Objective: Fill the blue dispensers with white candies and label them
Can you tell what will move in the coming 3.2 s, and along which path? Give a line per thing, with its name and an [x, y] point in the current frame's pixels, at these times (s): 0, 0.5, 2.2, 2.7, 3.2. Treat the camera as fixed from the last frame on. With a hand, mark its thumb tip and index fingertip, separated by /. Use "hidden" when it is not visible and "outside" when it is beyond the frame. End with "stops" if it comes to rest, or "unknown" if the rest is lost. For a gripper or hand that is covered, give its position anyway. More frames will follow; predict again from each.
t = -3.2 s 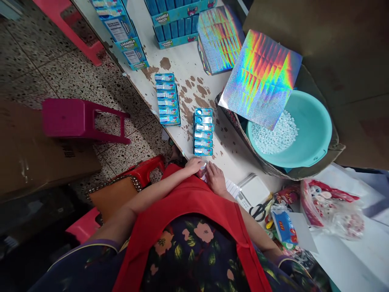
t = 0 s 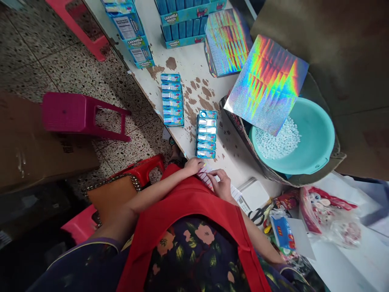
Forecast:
blue display tray of candy dispensers: [207, 135] [207, 135] [203, 139] [167, 94] [169, 99]
narrow holographic sticker sheet: [220, 184] [216, 180] [212, 176] stops
small holographic label: [207, 172] [210, 160] hidden hidden hidden
left hand: [202, 163]/[203, 166] [206, 161]/[206, 163] [200, 128]/[195, 120] [153, 72]/[172, 81] [162, 97]/[174, 99]
right hand: [208, 174]/[208, 176] [214, 161]/[215, 163] [214, 132]/[207, 127] unknown

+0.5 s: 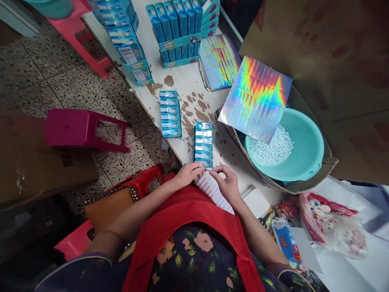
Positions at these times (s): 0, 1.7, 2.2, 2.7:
blue display tray of candy dispensers: [203, 145] [201, 149] [165, 109] [167, 112]
left hand: [203, 170]/[203, 172] [197, 138]/[192, 131] [152, 90]/[170, 97] [161, 111]/[172, 112]
right hand: [211, 170]/[213, 172] [210, 142]/[204, 137] unknown

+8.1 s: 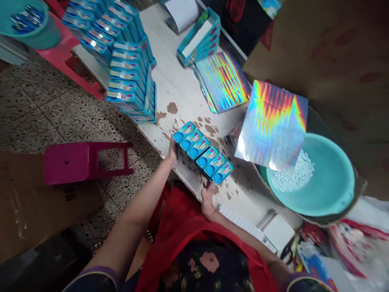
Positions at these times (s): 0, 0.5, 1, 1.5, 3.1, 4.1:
two-tier stack of blue dispenser trays: [202, 155] [214, 152] stops
narrow holographic sticker sheet: [242, 225] [242, 225] [247, 240] [233, 228] [164, 254] [171, 277]

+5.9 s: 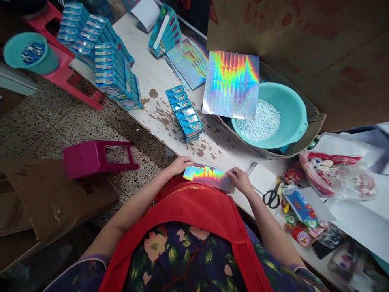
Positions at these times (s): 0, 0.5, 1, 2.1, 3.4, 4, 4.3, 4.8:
narrow holographic sticker sheet: [208, 177] [211, 170] [209, 177] [212, 172] [207, 160] [206, 162] [206, 162] [215, 172]
small holographic label: hidden hidden hidden hidden [205, 141] [192, 132] [193, 130] [191, 129]
left hand: [193, 164]/[194, 166] [196, 159]/[198, 154] [193, 176]/[190, 179] [216, 158]/[213, 162] [199, 142]/[201, 141] [183, 139]/[181, 133] [187, 151]/[185, 141] [211, 161]/[213, 160]
right hand: [228, 172]/[228, 176] [231, 163]/[231, 167] [227, 171]/[227, 175] [220, 163]/[218, 160] [212, 137]/[211, 140] [197, 123]/[204, 122] [206, 124]/[207, 122] [213, 163]/[215, 163]

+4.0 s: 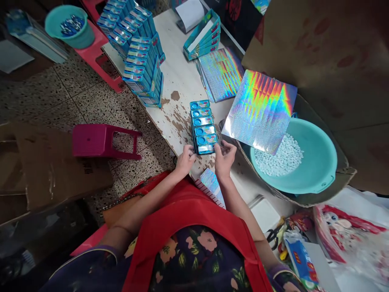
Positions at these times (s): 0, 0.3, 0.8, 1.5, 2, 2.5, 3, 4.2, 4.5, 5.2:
narrow holographic sticker sheet: [211, 186] [211, 186] [217, 193] [217, 189] [216, 191] [214, 189] [218, 192] [214, 188] [214, 189] [218, 189]
small holographic label: hidden hidden hidden hidden hidden hidden [225, 185] [206, 136] stops
left hand: [194, 152]/[194, 145] [195, 165]/[196, 154] [217, 180]/[217, 178] [218, 176]/[214, 179] [218, 179]/[218, 180] [219, 175]/[216, 177] [224, 170]/[225, 172] [192, 150]/[190, 150] [204, 176]/[203, 169] [212, 173]/[212, 173]
right hand: [215, 143]/[222, 143] [224, 146]/[225, 143] [218, 183]/[220, 183] [223, 182]/[223, 178] [220, 182]/[219, 180] [220, 187]/[218, 180] [228, 188]/[228, 190] [219, 140]/[225, 135] [213, 180]/[217, 180] [214, 184]/[215, 176]

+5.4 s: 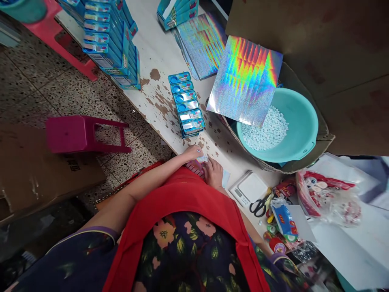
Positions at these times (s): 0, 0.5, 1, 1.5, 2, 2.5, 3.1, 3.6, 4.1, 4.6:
small holographic label: hidden [213, 161] [185, 112] [187, 108] stops
left hand: [202, 155]/[202, 155] [211, 161]/[213, 162] [175, 112]/[178, 108] [179, 117]/[177, 116] [197, 158]/[200, 152] [202, 153]/[201, 155] [202, 153]/[201, 155] [203, 152]/[202, 154] [202, 152]/[202, 153] [204, 145]/[207, 148]
right hand: [205, 166]/[204, 162] [216, 160]/[217, 163] [189, 107]/[191, 109] [192, 100]/[200, 97] [203, 162]/[206, 164] [205, 162]/[205, 155] [203, 161]/[203, 156] [206, 160]/[207, 159] [207, 157]/[206, 157] [217, 156]/[216, 158]

